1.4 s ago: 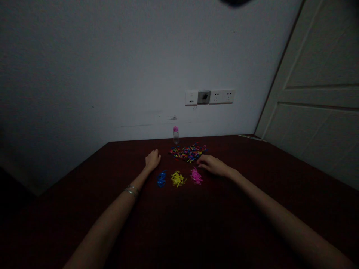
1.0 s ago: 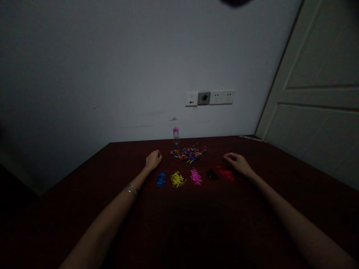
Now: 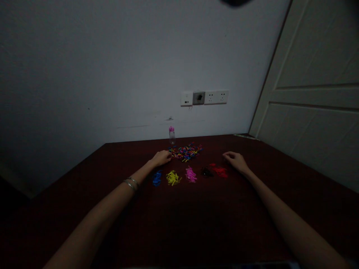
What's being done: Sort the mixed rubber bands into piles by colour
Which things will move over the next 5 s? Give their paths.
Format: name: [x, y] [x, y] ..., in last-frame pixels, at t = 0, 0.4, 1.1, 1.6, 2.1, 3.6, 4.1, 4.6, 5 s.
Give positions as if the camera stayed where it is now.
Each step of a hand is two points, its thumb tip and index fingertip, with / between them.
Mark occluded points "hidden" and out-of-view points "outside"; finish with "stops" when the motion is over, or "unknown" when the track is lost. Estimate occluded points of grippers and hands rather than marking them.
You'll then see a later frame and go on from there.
black rubber band: hidden [185, 154] [206, 170] hidden hidden hidden hidden hidden hidden
blue rubber band: hidden hidden hidden hidden hidden hidden [198, 147] [162, 167] hidden
left hand: [170, 159]/[172, 160] [184, 157]/[185, 158] [208, 155]/[205, 160] [158, 144]/[159, 151] [154, 147]/[156, 152] stops
right hand: [224, 155]/[223, 157] [224, 154]/[223, 157] [224, 153]/[223, 157] [224, 154]/[223, 158] [225, 155]/[223, 157] [204, 149]/[204, 150] [198, 147]/[198, 148] [164, 167]/[164, 168] [187, 153]/[185, 153]

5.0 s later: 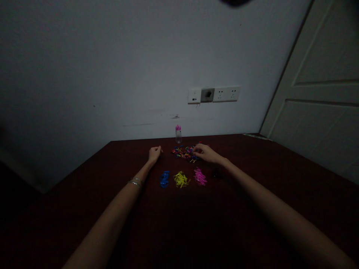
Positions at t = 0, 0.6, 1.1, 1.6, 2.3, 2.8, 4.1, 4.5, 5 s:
yellow rubber band: hidden hidden hidden hidden [175, 151] [171, 160] stops
left hand: [160, 147]/[162, 152] [163, 148]/[163, 153] [174, 159]/[173, 158] [174, 157]/[174, 157] [174, 151]/[174, 151] [175, 150]/[175, 151] unknown
right hand: [194, 153]/[192, 153] [231, 153]/[229, 151] [231, 154]/[228, 153] [231, 154]/[227, 154] [231, 155]/[227, 154] [230, 155]/[227, 154] [230, 154]/[227, 154] [229, 152]/[226, 152] [181, 162]/[176, 160]

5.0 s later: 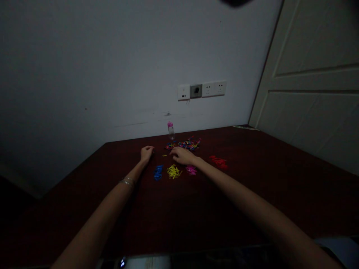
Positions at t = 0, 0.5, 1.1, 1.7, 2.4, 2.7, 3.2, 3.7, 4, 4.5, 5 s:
yellow rubber band: [164, 155] [164, 155] [165, 155] [171, 163] hidden hidden hidden hidden hidden hidden hidden
left hand: [153, 148]/[154, 148] [153, 148]/[154, 148] [152, 149]/[154, 148] [153, 149]/[155, 149] [154, 150]/[156, 149] [154, 150]/[156, 149] [154, 149]/[156, 149] [174, 146]/[172, 143] [179, 148]/[179, 147] [177, 148]/[179, 147] [176, 142]/[176, 139]
right hand: [174, 157]/[170, 156] [167, 155]/[164, 155] [168, 154]/[165, 153] [175, 161]/[168, 160] [196, 150]/[192, 148] [222, 147]/[221, 144] [225, 149]/[224, 147] stops

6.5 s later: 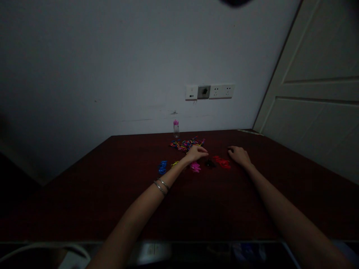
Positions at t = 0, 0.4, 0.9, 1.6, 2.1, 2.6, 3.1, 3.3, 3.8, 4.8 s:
black rubber band: hidden hidden hidden hidden hidden [199, 155] [203, 153] [211, 155] hidden hidden
left hand: [208, 155]/[208, 154] [168, 136]/[170, 139] [159, 142]/[161, 144] [161, 147]/[163, 147] [161, 147]/[163, 147] [162, 148]/[164, 147] [161, 148]/[163, 147] [161, 148]/[164, 147] [163, 148]/[165, 148] [182, 152]/[183, 153]
right hand: [229, 151]/[228, 148] [229, 151]/[228, 149] [229, 151]/[228, 148] [218, 148]/[214, 146] [200, 154]/[196, 153] [199, 155]/[196, 152] [204, 151]/[201, 151] [212, 152]/[213, 157] [212, 153]/[212, 157] [217, 153]/[216, 155]

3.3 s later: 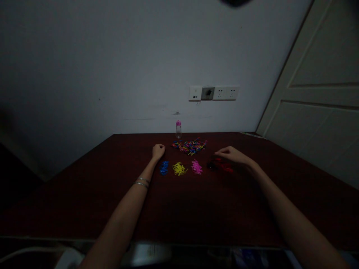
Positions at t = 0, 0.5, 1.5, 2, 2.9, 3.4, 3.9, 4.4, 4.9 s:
left hand: [163, 148]/[165, 147] [165, 149]/[166, 148] [184, 153]/[185, 154] [191, 153]/[193, 155] [168, 143]/[171, 142] [166, 149]/[169, 148] stops
right hand: [215, 154]/[215, 159] [215, 155]/[214, 159] [220, 155]/[218, 157] [220, 155]/[218, 157] [222, 151]/[219, 153] [218, 150]/[215, 151] [207, 149]/[205, 149] [205, 150]/[204, 150] [204, 148]/[204, 149]

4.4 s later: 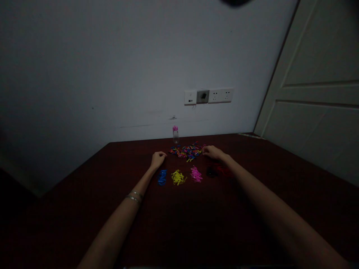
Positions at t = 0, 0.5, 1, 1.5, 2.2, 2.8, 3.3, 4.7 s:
pink rubber band: [203, 152] [203, 150] [195, 166] hidden hidden hidden hidden hidden
left hand: [164, 156]/[167, 156] [164, 156]/[167, 156] [164, 156]/[168, 156] [164, 156]/[167, 155] [167, 155]/[168, 152] [167, 153]/[168, 153] [172, 151]/[173, 151] [168, 154]/[170, 155]
right hand: [204, 154]/[203, 154] [203, 152]/[203, 153] [196, 165]/[197, 167] [218, 153]/[217, 153] [226, 151]/[225, 153] stops

